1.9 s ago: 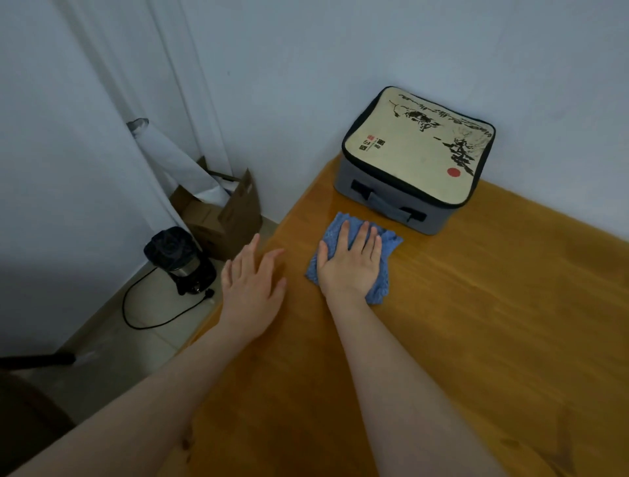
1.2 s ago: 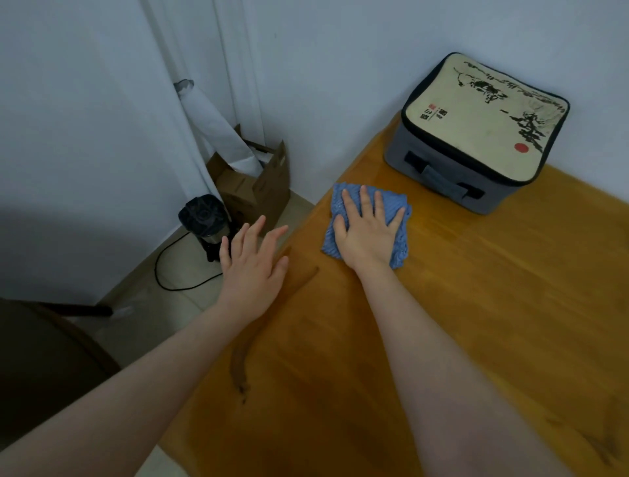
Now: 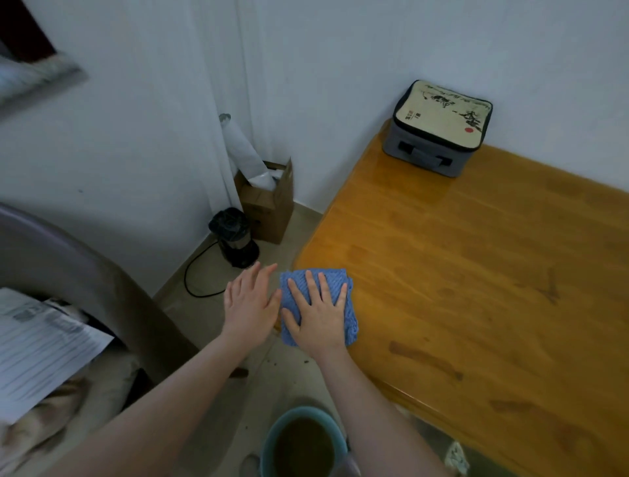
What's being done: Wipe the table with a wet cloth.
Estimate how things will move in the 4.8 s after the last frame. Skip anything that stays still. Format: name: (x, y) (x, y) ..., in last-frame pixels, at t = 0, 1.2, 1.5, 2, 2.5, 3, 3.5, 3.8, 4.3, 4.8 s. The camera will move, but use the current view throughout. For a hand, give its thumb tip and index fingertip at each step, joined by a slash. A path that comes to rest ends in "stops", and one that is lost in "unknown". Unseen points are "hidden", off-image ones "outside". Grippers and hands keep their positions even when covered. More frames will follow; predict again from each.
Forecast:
blue cleaning cloth: (318, 307) (415, 367) (444, 380) (440, 368) (437, 281) (440, 212) (429, 256) (421, 312) (440, 373) (516, 415)
left hand: (276, 286)/(271, 259) (358, 324)/(344, 297) (360, 342)/(347, 308) (369, 343)/(366, 312) (393, 262)/(395, 245) (399, 233)/(402, 217) (392, 257)/(395, 238) (395, 295)/(397, 270) (399, 376)/(395, 340) (431, 383)/(423, 346)
right hand: (285, 309)/(294, 286) (384, 381)/(379, 347) (408, 386)/(408, 351) (409, 364)/(409, 334) (412, 279)/(410, 258) (419, 209)/(419, 192) (406, 253)/(404, 232) (395, 312)/(391, 286) (412, 376)/(407, 340) (485, 416)/(478, 379)

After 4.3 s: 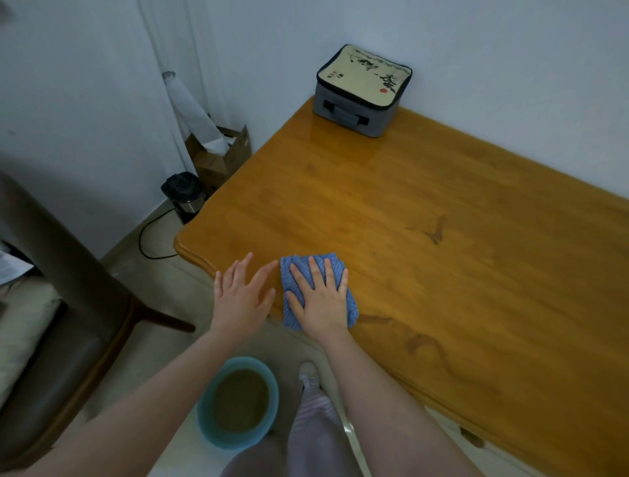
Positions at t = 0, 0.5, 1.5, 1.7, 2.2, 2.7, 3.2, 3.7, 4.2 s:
blue cleaning cloth: (317, 292) (377, 326) (452, 270) (458, 233) (439, 218) (403, 283) (431, 351) (435, 364) (463, 385)
left hand: (272, 287)/(273, 258) (299, 293)/(297, 263) (386, 250)/(388, 223) (387, 229)/(390, 200) (374, 232)/(377, 206) (367, 272)/(373, 243) (363, 326)/(373, 288) (353, 322)/(361, 285) (380, 334)/(384, 296)
right hand: (289, 291)/(295, 266) (349, 325)/(353, 299) (432, 256)/(443, 242) (442, 222)/(453, 209) (421, 210)/(425, 194) (381, 276)/(381, 254) (420, 325)/(417, 319) (411, 325)/(416, 326) (432, 366)/(432, 342)

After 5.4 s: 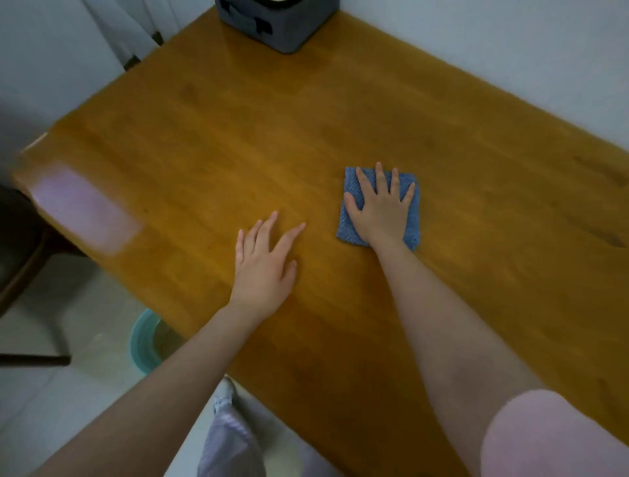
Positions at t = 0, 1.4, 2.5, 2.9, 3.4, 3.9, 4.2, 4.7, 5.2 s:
blue cleaning cloth: (380, 208) (322, 354) (324, 349) (310, 389) (320, 339) (336, 327) (339, 303) (331, 184) (403, 187)
left hand: (291, 256)/(299, 218) (291, 357)/(291, 327) (296, 381)/(280, 321) (279, 311)/(248, 257) (264, 313)/(257, 285) (284, 312)/(279, 269) (286, 271)/(278, 234) (281, 197)/(270, 163) (305, 197)/(297, 160)
right hand: (348, 193)/(363, 169) (343, 349)/(351, 317) (324, 392)/(325, 400) (326, 332)/(326, 351) (368, 316)/(363, 312) (290, 318)/(320, 288) (297, 289)/(328, 262) (302, 172)/(322, 152) (380, 168)/(405, 150)

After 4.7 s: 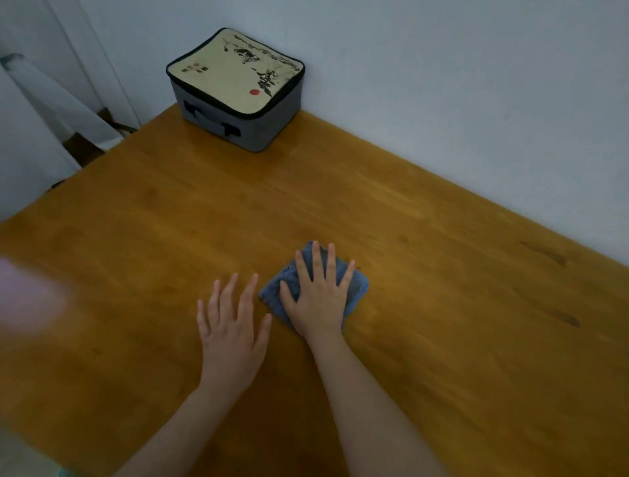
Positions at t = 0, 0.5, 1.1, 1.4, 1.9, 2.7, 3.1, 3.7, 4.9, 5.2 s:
blue cleaning cloth: (314, 289) (385, 284) (426, 409) (424, 464) outside outside outside outside (477, 335) (472, 323)
left hand: (265, 317)/(251, 280) (293, 316)/(281, 277) (334, 439)/(317, 392) outside/(319, 461) outside outside outside outside (474, 405)/(449, 359) (478, 419)/(451, 375)
right hand: (283, 281)/(302, 254) (361, 268)/(381, 246) (401, 397)/(409, 355) (395, 457)/(400, 407) outside outside outside outside (456, 336)/(452, 299) (453, 328)/(450, 293)

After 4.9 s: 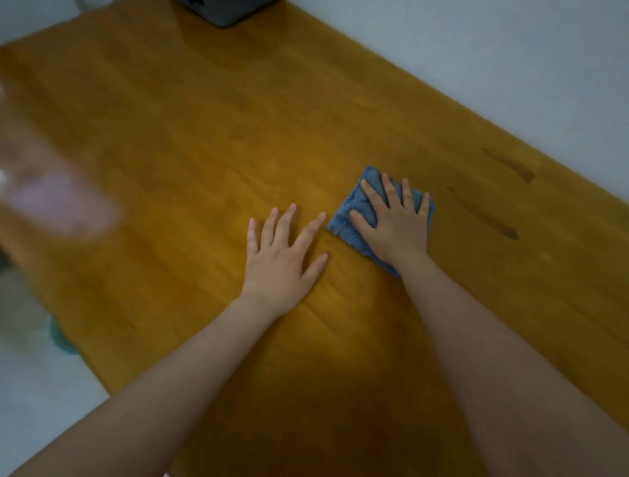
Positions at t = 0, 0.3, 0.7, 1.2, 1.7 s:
blue cleaning cloth: (381, 218) (383, 209) (379, 286) (391, 467) outside
left hand: (326, 252)/(319, 209) (333, 273)/(321, 229) (347, 326)/(331, 275) outside/(327, 413) outside
right hand: (353, 210)/(366, 179) (354, 203)/(367, 174) (348, 281)/(359, 242) outside/(352, 413) outside

